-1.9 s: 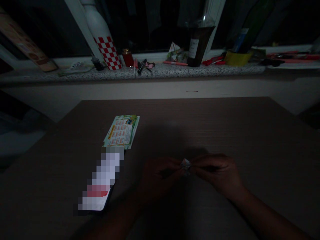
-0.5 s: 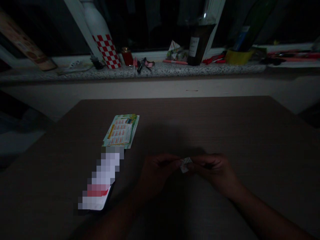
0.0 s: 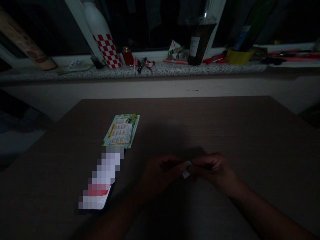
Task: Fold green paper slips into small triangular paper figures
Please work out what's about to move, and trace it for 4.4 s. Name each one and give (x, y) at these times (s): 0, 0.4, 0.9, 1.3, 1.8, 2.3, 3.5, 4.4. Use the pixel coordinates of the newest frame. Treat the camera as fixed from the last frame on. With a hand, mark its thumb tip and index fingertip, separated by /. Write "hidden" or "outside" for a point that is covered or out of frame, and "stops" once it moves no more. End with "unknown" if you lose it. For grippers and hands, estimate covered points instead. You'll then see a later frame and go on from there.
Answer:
small folded paper boat: (186, 169) (187, 167) (186, 158) (189, 160) (188, 166) (189, 170) (194, 184) (192, 178)
left hand: (185, 167)/(186, 168) (186, 164)/(183, 178) (183, 157)/(180, 172) (185, 164)/(182, 178) (189, 170)/(191, 181) (189, 173)/(185, 187) (193, 186)/(185, 197) (186, 166)/(182, 182)
right hand: (188, 169)/(184, 167) (187, 166)/(183, 165) (182, 167)/(191, 183) (189, 166)/(197, 183) (192, 162)/(194, 182) (194, 166)/(199, 183) (189, 169)/(198, 188) (191, 162)/(196, 182)

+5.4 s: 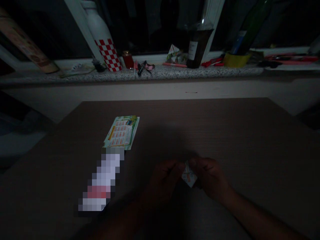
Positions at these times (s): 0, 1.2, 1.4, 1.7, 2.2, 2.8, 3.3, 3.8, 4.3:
small folded paper boat: (189, 175) (182, 167) (181, 163) (181, 163) (182, 172) (182, 170) (183, 165) (181, 157) (181, 153)
left hand: (183, 164)/(179, 180) (181, 164)/(184, 169) (179, 160)/(183, 163) (181, 163)/(180, 166) (181, 165)/(180, 168) (178, 160)/(178, 165) (176, 158)/(175, 162) (168, 151)/(168, 155) (167, 149)/(167, 152)
right hand: (190, 161)/(193, 180) (184, 165)/(183, 168) (183, 165)/(182, 162) (185, 162)/(183, 164) (183, 163)/(183, 171) (183, 160)/(183, 168) (189, 154)/(187, 160) (194, 150)/(192, 156) (197, 148)/(194, 154)

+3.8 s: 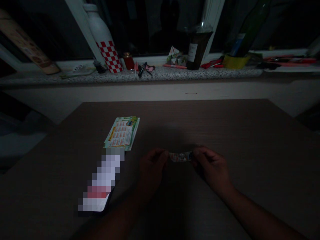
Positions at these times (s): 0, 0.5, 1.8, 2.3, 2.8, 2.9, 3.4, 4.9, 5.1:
small folded paper boat: (181, 157) (181, 154) (190, 178) (185, 171) (186, 173) (186, 174) (182, 172) stops
left hand: (168, 152)/(168, 155) (167, 150)/(167, 153) (188, 177)/(187, 183) (186, 168)/(184, 175) (186, 169)/(184, 175) (186, 170)/(184, 176) (184, 169)/(181, 173) (177, 168)/(179, 172) (182, 170)/(183, 169)
right hand: (194, 151)/(192, 157) (196, 149)/(194, 155) (190, 161)/(188, 159) (189, 163)/(191, 172) (187, 170)/(191, 185) (188, 168)/(193, 185) (192, 164)/(192, 174) (190, 171)/(187, 173) (189, 172)/(186, 174)

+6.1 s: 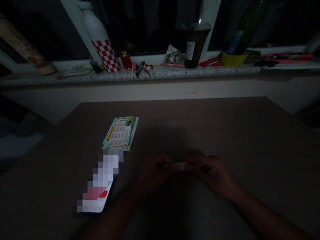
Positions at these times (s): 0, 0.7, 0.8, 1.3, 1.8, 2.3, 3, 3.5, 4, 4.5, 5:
small folded paper boat: (180, 166) (181, 166) (182, 168) (183, 173) (184, 172) (185, 170) (186, 166) (188, 166) (187, 169) (187, 172) (185, 173)
left hand: (180, 168)/(177, 171) (178, 168)/(178, 167) (179, 171)/(181, 167) (182, 177)/(186, 176) (182, 174)/(185, 176) (183, 173)/(185, 170) (180, 167)/(183, 166) (179, 168)/(181, 167) (182, 171)/(183, 173) (183, 174)/(184, 178) (183, 175)/(184, 176)
right hand: (186, 168)/(179, 168) (191, 167)/(191, 169) (191, 172)/(190, 172) (189, 177)/(186, 176) (190, 174)/(189, 176) (192, 170)/(191, 172) (191, 166)/(188, 166) (189, 170)/(187, 169) (187, 172)/(187, 175) (186, 174)/(186, 177) (189, 177)/(186, 181)

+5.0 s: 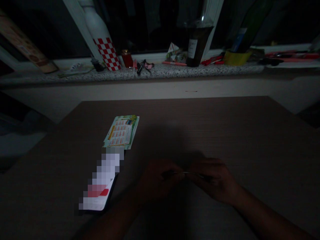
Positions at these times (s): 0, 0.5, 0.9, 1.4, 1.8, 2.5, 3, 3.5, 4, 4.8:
small folded paper boat: (186, 173) (183, 167) (184, 165) (187, 161) (183, 158) (178, 159) (174, 158) (168, 150) (153, 137) (148, 135)
left hand: (184, 175)/(185, 176) (181, 169)/(183, 169) (182, 172)/(182, 159) (184, 170)/(187, 162) (182, 164)/(182, 164) (177, 160)/(178, 164) (174, 160)/(175, 162) (169, 154)/(171, 159) (149, 143)/(148, 143) (143, 154)/(145, 148)
right hand: (190, 177)/(187, 181) (189, 170)/(184, 171) (189, 167)/(184, 164) (187, 170)/(188, 169) (185, 161)/(184, 166) (183, 163)/(187, 161) (178, 170)/(172, 160) (173, 159)/(169, 158) (155, 137)/(157, 138) (150, 135)/(152, 135)

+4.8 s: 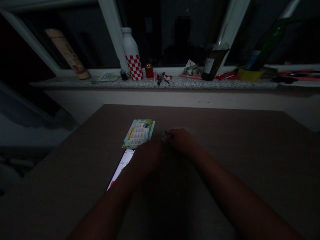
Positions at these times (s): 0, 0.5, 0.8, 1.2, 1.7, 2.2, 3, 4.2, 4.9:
green printed paper slip: (139, 134) (139, 134) (141, 134) (141, 134) (140, 134) (197, 158) (201, 169) stops
left hand: (162, 154)/(163, 148) (141, 146)/(143, 139) (141, 145)/(141, 143) (140, 142)/(139, 146) (137, 129)/(136, 129) (197, 155)/(195, 157) (193, 160)/(191, 161) (193, 158)/(186, 159) (192, 158)/(186, 159)
right hand: (168, 137)/(168, 138) (165, 148)/(166, 138) (164, 147)/(166, 141) (163, 144)/(166, 141) (166, 141)/(167, 137) (203, 163)/(197, 147) (202, 167)/(199, 158) (203, 164)/(200, 156) (203, 164)/(200, 156)

